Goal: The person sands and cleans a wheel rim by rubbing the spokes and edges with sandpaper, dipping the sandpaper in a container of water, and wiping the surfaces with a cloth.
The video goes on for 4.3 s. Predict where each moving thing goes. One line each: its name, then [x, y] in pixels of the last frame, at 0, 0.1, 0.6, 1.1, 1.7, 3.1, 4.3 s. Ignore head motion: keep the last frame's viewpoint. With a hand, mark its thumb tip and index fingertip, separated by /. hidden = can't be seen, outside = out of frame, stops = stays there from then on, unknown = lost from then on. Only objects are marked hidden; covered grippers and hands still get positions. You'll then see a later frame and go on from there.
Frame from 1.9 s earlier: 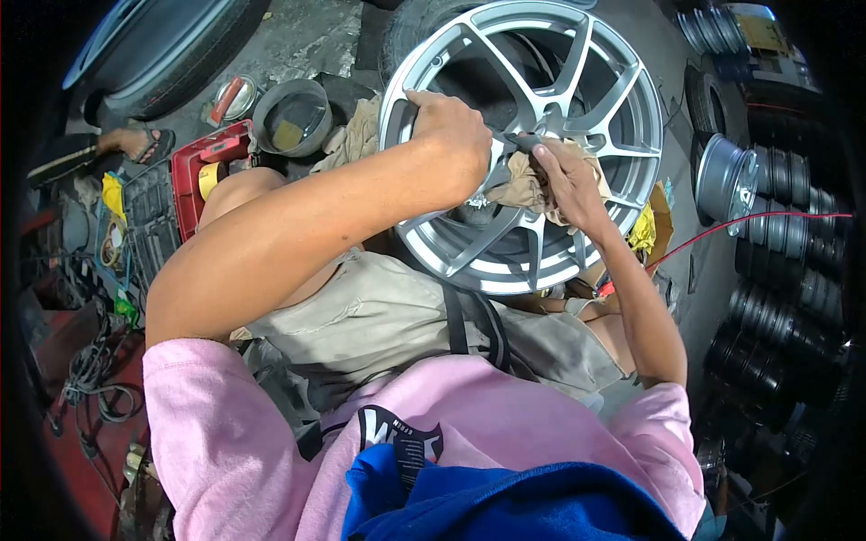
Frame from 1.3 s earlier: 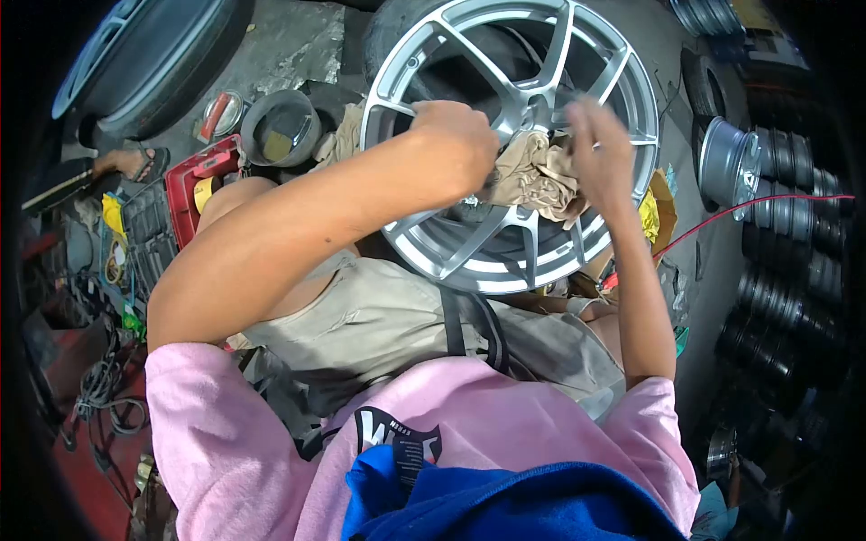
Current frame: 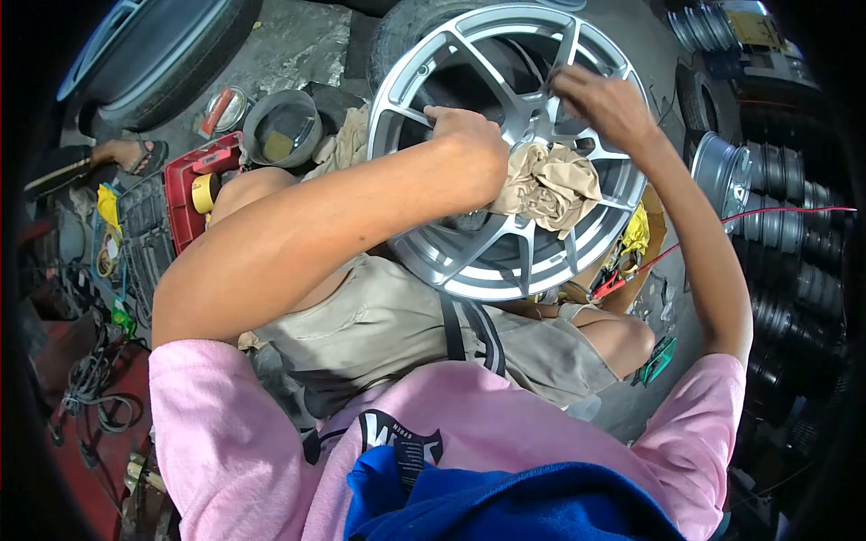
silver ten-spoke wheel rim: [510, 151] [512, 153] [508, 152] [507, 152] [513, 154] [534, 146] [528, 152]
gray sandpaper piece: [552, 81] [564, 41] [562, 47] [532, 93] [539, 93] [514, 88] [582, 123]
left hand: [468, 168]/[459, 166] [464, 184]/[470, 167] [454, 191]/[465, 172] [459, 188]/[466, 172] [470, 179]/[461, 175] [489, 170]/[455, 150] [521, 117]/[509, 106]
right hand: [562, 96]/[562, 85] [570, 72]/[570, 61] [567, 62]/[562, 44] [536, 101]/[534, 96] [536, 103]/[546, 108] [509, 103]/[513, 87] [597, 148]/[587, 131]

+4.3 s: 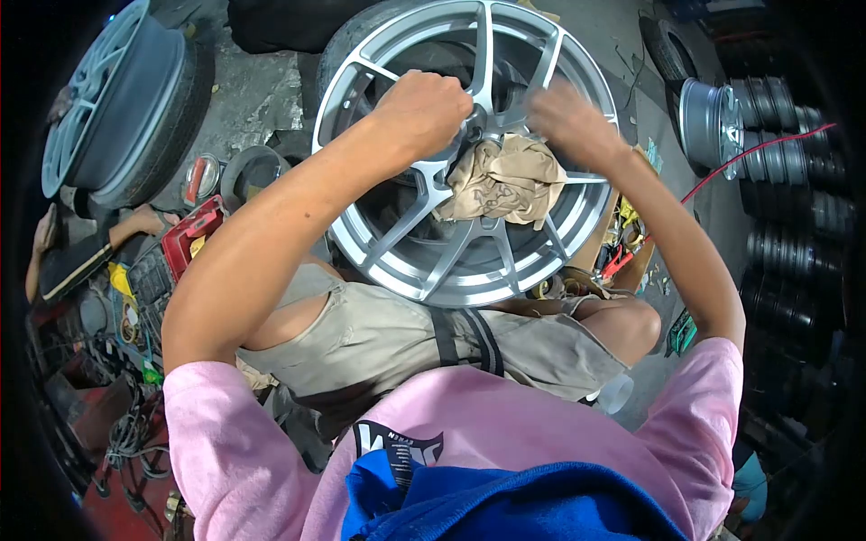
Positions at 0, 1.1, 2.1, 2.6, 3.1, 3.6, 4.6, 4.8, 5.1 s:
silver ten-spoke wheel rim: [467, 153] [463, 157] [466, 159] [466, 158] [466, 155] [477, 153] [494, 150] [536, 149] [506, 145]
gray sandpaper piece: [525, 105] [524, 105] [501, 112] [500, 119] [501, 122] [491, 112] [513, 91] [556, 112] [572, 126]
left hand: [450, 120]/[435, 113] [426, 116]/[407, 101] [418, 122]/[403, 98] [417, 127]/[401, 106] [422, 116]/[402, 98] [400, 17]/[382, 2] [432, 26]/[401, 23] [507, 28]/[514, 15] [495, 104]/[501, 98]
right hand: [548, 126]/[532, 111] [525, 123]/[523, 107] [510, 143]/[505, 113] [506, 141]/[500, 113] [501, 136]/[504, 130] [487, 119]/[488, 107] [512, 101]/[507, 91] [559, 126]/[555, 111] [574, 141]/[575, 132]

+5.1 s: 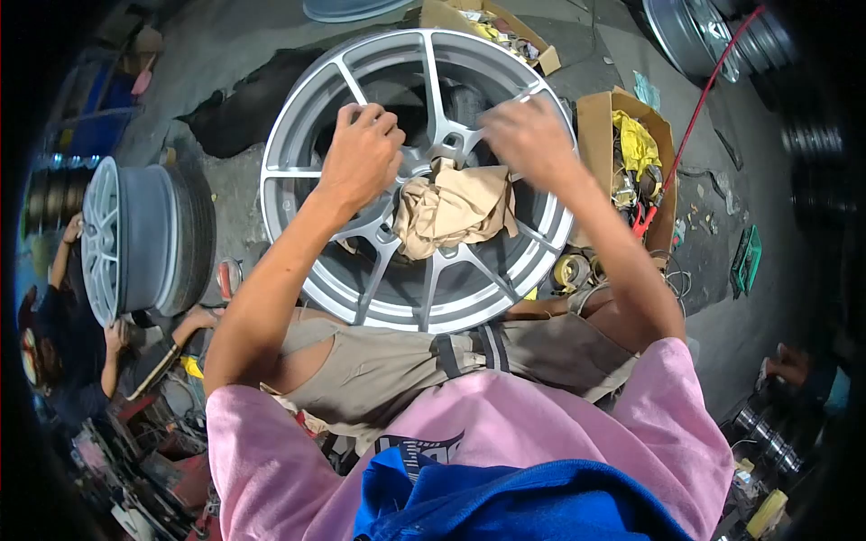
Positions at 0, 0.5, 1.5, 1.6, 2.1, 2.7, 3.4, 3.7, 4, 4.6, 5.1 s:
silver ten-spoke wheel rim: [419, 180] [407, 186] [412, 185] [413, 185] [409, 190] [413, 195] [420, 191] [417, 189] [417, 199] [400, 203] [399, 194]
crumpled beige cloth: [453, 206] [453, 206] [453, 206] [453, 206] [452, 207] [455, 182] [391, 172] [391, 170] [386, 183] [419, 212] [464, 245]
gray sandpaper piece: [483, 123] [498, 115] [440, 77] [439, 54] [439, 61] [555, 173] [541, 270] [523, 279] [549, 246] [508, 111] [455, 114]
left hand: [391, 149]/[395, 138] [363, 124]/[368, 111] [372, 198]/[347, 181] [371, 197]/[346, 181] [396, 196]/[370, 178] [423, 203]/[440, 168] [377, 165]/[347, 133] [378, 169]/[348, 159] [362, 186]/[338, 181] [392, 231]/[383, 214] [434, 273]/[426, 250]
right hand: [492, 137]/[491, 128] [499, 120]/[500, 114] [441, 72]/[439, 73] [436, 59]/[436, 66] [428, 58]/[430, 63] [563, 154]/[564, 161] [542, 253]/[537, 259] [524, 261]/[524, 269] [556, 225]/[556, 233] [511, 112]/[505, 98] [466, 128]/[459, 115]

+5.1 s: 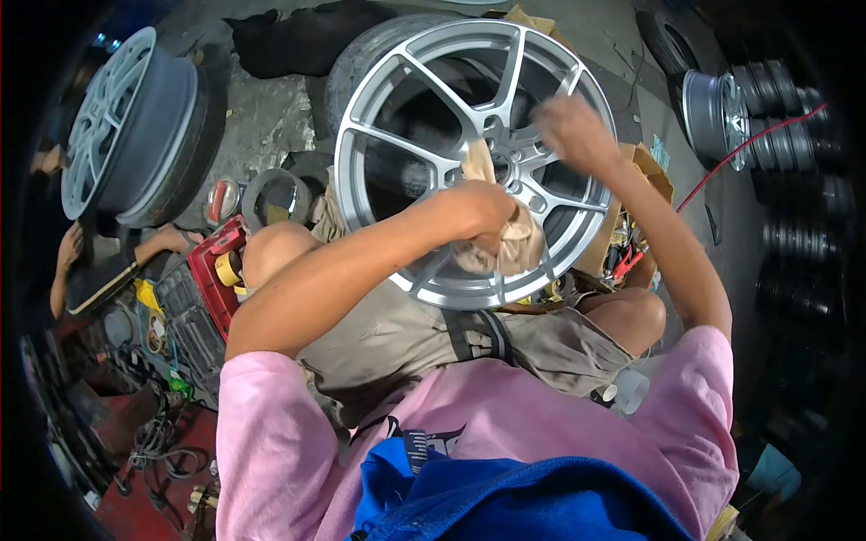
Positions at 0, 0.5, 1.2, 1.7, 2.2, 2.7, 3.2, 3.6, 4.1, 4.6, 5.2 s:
silver ten-spoke wheel rim: [475, 162] [474, 165] [473, 164] [471, 164] [472, 164] [478, 160] [467, 136] [461, 108] [491, 141] [496, 153] [499, 156]
crumpled beige cloth: [506, 230] [521, 198] [507, 192] stops
gray sandpaper piece: [540, 116] [539, 108] [547, 110] [530, 124] [555, 102] [562, 132] [602, 162] [588, 125] [513, 116] [516, 117] [528, 91]
left hand: [485, 245]/[480, 222] [510, 188]/[505, 160] [502, 199]/[499, 168] [487, 164]/[488, 149] [469, 134]/[461, 112] [471, 116]/[457, 96] [394, 70]/[379, 53] [404, 58]/[398, 34] [442, 40]/[412, 43] [441, 34]/[410, 43] [439, 26]/[412, 39]
right hand: [547, 131]/[542, 119] [547, 127]/[544, 110] [557, 132]/[546, 115] [536, 136]/[535, 128] [552, 119]/[545, 112] [569, 130]/[563, 109] [622, 162]/[610, 152] [597, 121]/[596, 122] [496, 130]/[514, 114] [496, 120]/[516, 112] [526, 99]/[526, 88]

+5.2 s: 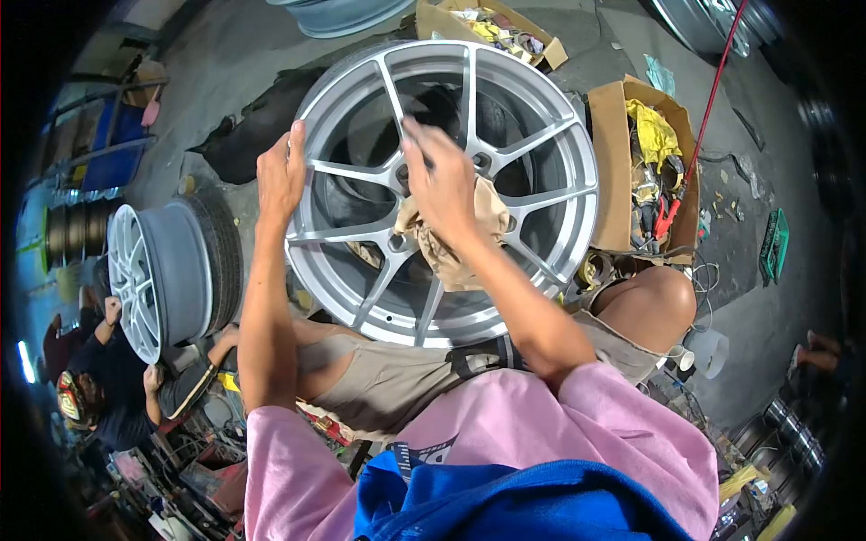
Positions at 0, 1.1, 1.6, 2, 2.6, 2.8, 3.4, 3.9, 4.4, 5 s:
silver ten-spoke wheel rim: [441, 193] [416, 208] [411, 210] [415, 209] [414, 207] [418, 206] [415, 212] [413, 216] [414, 217] [435, 205]
gray sandpaper piece: [409, 130] [375, 89] [390, 153] [387, 141] [359, 180] [302, 163] [366, 186] [461, 74] [461, 170] [597, 217]
left hand: [297, 123]/[298, 135] [299, 129]/[299, 145] [300, 130]/[300, 148] [301, 127]/[304, 143] [286, 125]/[298, 146] [273, 126]/[293, 144] [278, 129]/[286, 137] [373, 184]/[357, 175] [388, 189]/[372, 178] [410, 233]/[361, 230]
right hand: [409, 143]/[409, 126] [384, 117]/[389, 106] [392, 175]/[402, 160] [395, 161]/[401, 149] [362, 184]/[360, 177] [302, 167]/[312, 163] [354, 197]/[352, 176] [469, 102]/[462, 91] [464, 181]/[466, 175] [596, 196]/[591, 198]

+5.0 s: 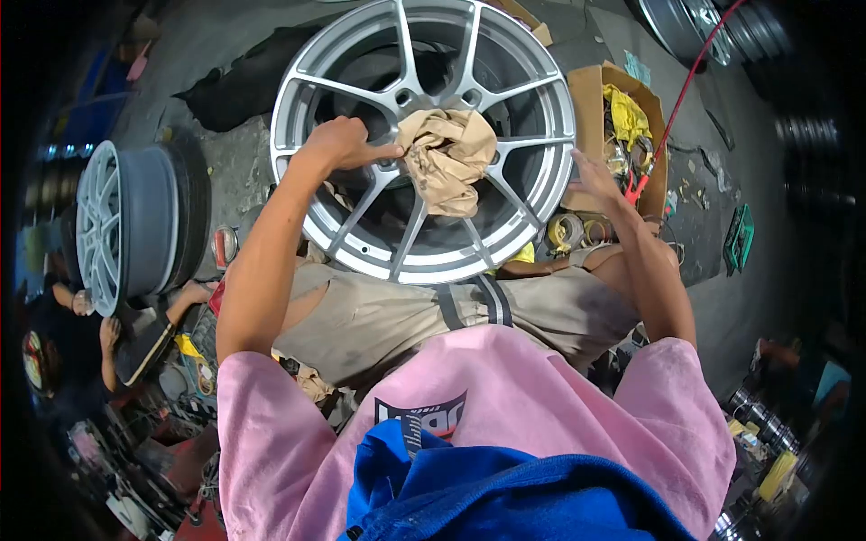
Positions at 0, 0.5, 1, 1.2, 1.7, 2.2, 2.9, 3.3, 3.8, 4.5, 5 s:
silver ten-spoke wheel rim: [424, 138] [424, 139] [417, 130] [421, 116] [437, 108] [461, 114] [461, 125] stops
gray sandpaper piece: [574, 169] [572, 150] [579, 33] [497, 65] [394, 88] [350, 116] [403, 109] [326, 102] [404, 76] [397, 71] [366, 46]
left hand: [401, 154]/[349, 154] [400, 168]/[365, 166] [420, 199]/[383, 209] [433, 192]/[405, 182] [396, 89]/[396, 78] [342, 126]/[352, 112] [407, 129]/[397, 127] [328, 118]/[328, 108] [401, 84]/[405, 75] [398, 71]/[389, 69] [369, 56]/[366, 49]
right hand: [574, 147]/[568, 155] [567, 136]/[571, 158] [559, 22]/[570, 21] [504, 59]/[495, 56] [496, 96]/[492, 81] [506, 123]/[504, 120] [528, 145]/[532, 138] [531, 153]/[536, 145] [532, 149]/[537, 143] [533, 155]/[537, 149] [532, 163]/[538, 156]

